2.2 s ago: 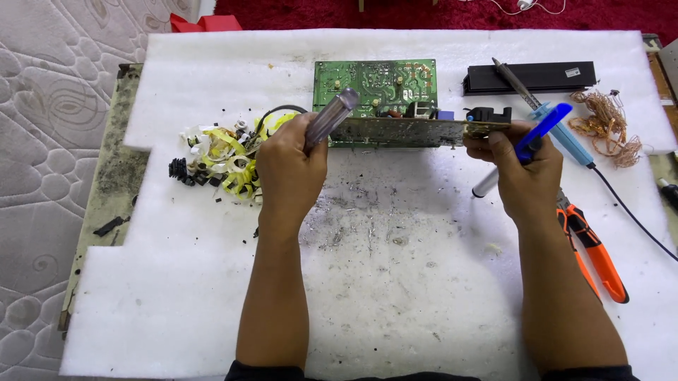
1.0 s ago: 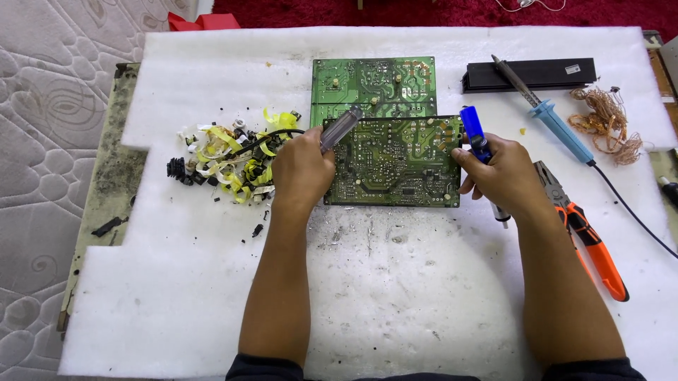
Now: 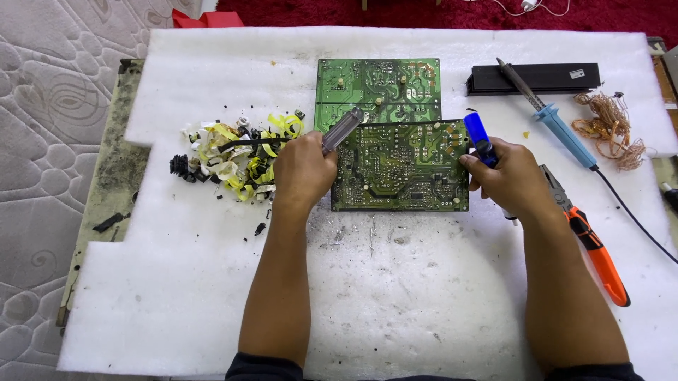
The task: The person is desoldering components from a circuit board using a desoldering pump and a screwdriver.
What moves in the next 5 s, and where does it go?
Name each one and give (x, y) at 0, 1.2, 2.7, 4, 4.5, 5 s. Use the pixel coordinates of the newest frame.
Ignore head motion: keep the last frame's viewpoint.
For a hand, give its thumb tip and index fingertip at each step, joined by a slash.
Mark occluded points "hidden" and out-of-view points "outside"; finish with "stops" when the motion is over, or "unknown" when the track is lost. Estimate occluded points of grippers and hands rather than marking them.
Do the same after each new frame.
clear-handled screwdriver: (329, 142) (311, 118) (324, 130) (371, 140) (299, 117) (319, 129)
blue and silver desoldering pump: (488, 160) (529, 138) (445, 213) (457, 207) (515, 159) (490, 158)
left hand: (330, 159)/(326, 160) (337, 110)/(330, 112) (308, 117)/(330, 112) (364, 128)/(387, 129) (290, 107)/(313, 89) (261, 127)/(332, 129)
right hand: (466, 163)/(467, 158) (527, 144)/(515, 110) (414, 199)/(425, 182) (430, 183)/(435, 176) (508, 165)/(496, 143) (474, 161)/(473, 148)

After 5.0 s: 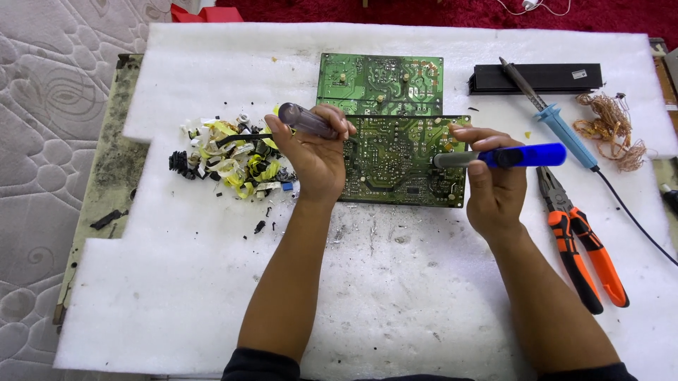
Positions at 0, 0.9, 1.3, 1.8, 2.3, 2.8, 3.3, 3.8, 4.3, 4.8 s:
clear-handled screwdriver: (321, 127) (352, 151) (341, 146) (329, 142) (331, 142) (401, 167) (403, 169) (401, 167) (385, 158) (316, 135)
blue and silver desoldering pump: (494, 158) (518, 140) (530, 137) (570, 153) (552, 150) (552, 153) (540, 155) (508, 147) (555, 148) (561, 129)
left hand: (263, 124)/(334, 127) (336, 153)/(378, 153) (322, 142)/(363, 149) (303, 123)/(346, 150) (289, 120)/(348, 150) (390, 157)/(417, 174) (395, 162)/(423, 179) (386, 156)/(422, 179) (366, 145)/(399, 162) (274, 115)/(328, 135)
right hand: (477, 161)/(476, 148) (521, 143)/(504, 128) (560, 125)/(533, 122) outside/(560, 163) (590, 134)/(543, 144) (589, 141)/(537, 152) (567, 141)/(519, 154) (500, 156)/(486, 138) (627, 158)/(539, 147) (630, 115)/(553, 133)

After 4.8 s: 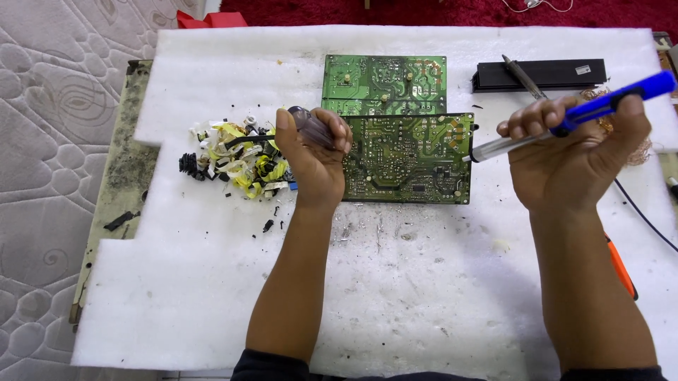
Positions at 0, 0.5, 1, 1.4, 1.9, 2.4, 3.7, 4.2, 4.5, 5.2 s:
clear-handled screwdriver: (322, 133) (326, 132) (331, 134) (331, 134) (332, 134) (334, 133) (338, 135) stops
blue and silver desoldering pump: (564, 122) (524, 99) (466, 113) (455, 115) (420, 124) (430, 109) (479, 108) (461, 112) (447, 114) (494, 93)
left hand: (281, 114)/(334, 134) (291, 113)/(339, 134) (288, 116)/(345, 133) (291, 116)/(347, 133) (293, 116)/(350, 134) (296, 117)/(351, 135) (301, 118)/(355, 136) (306, 117)/(357, 137) (307, 117)/(358, 136) (314, 119)/(356, 136)
right hand: (631, 105)/(556, 126) (552, 79)/(516, 94) (480, 102)/(456, 104) (459, 109)/(441, 107) (403, 133)/(397, 119) (422, 115)/(407, 106) (507, 95)/(470, 104) (482, 102)/(448, 110) (455, 110)/(430, 112) (540, 82)/(482, 90)

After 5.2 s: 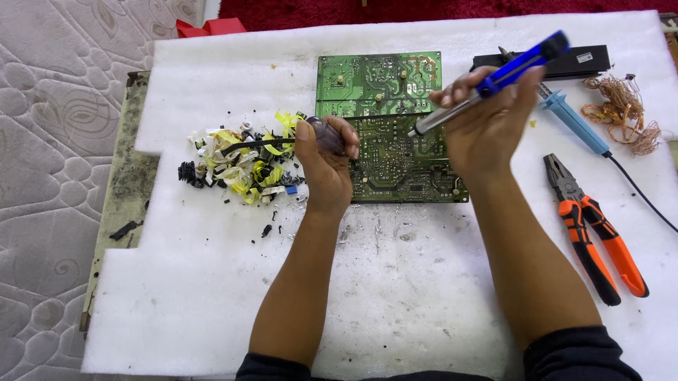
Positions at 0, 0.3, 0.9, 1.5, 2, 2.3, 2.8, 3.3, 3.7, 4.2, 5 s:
blue and silver desoldering pump: (484, 89) (527, 85) (447, 112) (433, 110) (386, 134) (459, 89) (541, 80) (502, 89) (462, 105) (447, 109) (426, 112)
left hand: (302, 124)/(347, 139) (305, 125)/(347, 139) (301, 123)/(351, 141) (303, 123)/(351, 141) (304, 122)/(353, 141) (303, 123)/(352, 142) (308, 124)/(349, 139) (308, 125)/(350, 140) (307, 124)/(354, 140) (311, 125)/(356, 142) (315, 124)/(360, 141)
right hand: (530, 77)/(472, 86) (616, 62)/(523, 88) (463, 97)/(436, 109) (426, 111)/(410, 109) (378, 146)/(372, 134) (453, 89)/(441, 81) (661, 75)/(531, 84) (522, 66)/(493, 87) (480, 90)/(451, 100) (462, 97)/(433, 107) (409, 116)/(404, 101)

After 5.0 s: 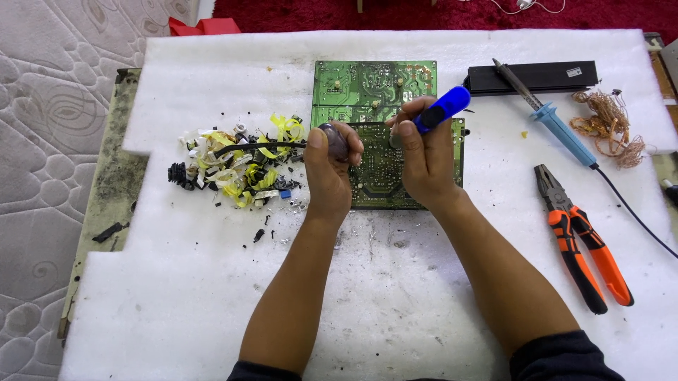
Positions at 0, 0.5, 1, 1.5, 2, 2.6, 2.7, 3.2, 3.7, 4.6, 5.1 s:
blue and silver desoldering pump: (425, 121) (493, 90) (560, 94) (497, 106) (446, 117) (422, 123) (413, 130) (576, 67) outside (486, 95) (452, 106)
left hand: (313, 129)/(358, 147) (317, 132)/(353, 145) (311, 131)/(348, 146) (299, 129)/(344, 146) (292, 127)/(345, 146) (294, 128)/(347, 146) (294, 128)/(347, 147) (301, 129)/(344, 146) (298, 132)/(344, 147) stops
right hand: (407, 124)/(403, 109) (514, 67)/(497, 72) outside/(561, 102) (525, 84)/(486, 109) (460, 101)/(437, 115) (397, 123)/(393, 118) (391, 130)/(389, 123) (604, 47)/(587, 30) outside (501, 72)/(475, 77) (454, 103)/(432, 94)

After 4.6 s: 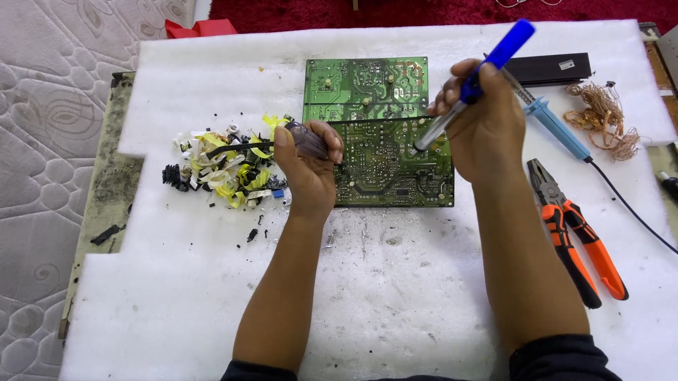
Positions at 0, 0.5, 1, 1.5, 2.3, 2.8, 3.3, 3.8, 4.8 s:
clear-handled screwdriver: (312, 144) (311, 143) (312, 144) (311, 143) (312, 144) (311, 144) (312, 143) (313, 143) (326, 139)
blue and silver desoldering pump: (470, 90) (437, 102) (420, 104) (482, 97) (456, 98) (425, 99) (445, 104) (437, 113) (389, 117)
left hand: (282, 131)/(331, 146) (280, 131)/(329, 145) (274, 129)/(333, 147) (281, 131)/(332, 147) (281, 130)/(330, 145) (280, 130)/(330, 145) (282, 131)/(331, 145) (274, 129)/(334, 146) (347, 139)/(348, 119)
right hand: (484, 66)/(459, 72) (439, 99)/(417, 90) (413, 106)/(400, 92) (548, 70)/(475, 96) (458, 79)/(445, 85) (417, 104)/(404, 82) (469, 85)/(437, 97) (458, 88)/(431, 103) (375, 139)/(370, 94)

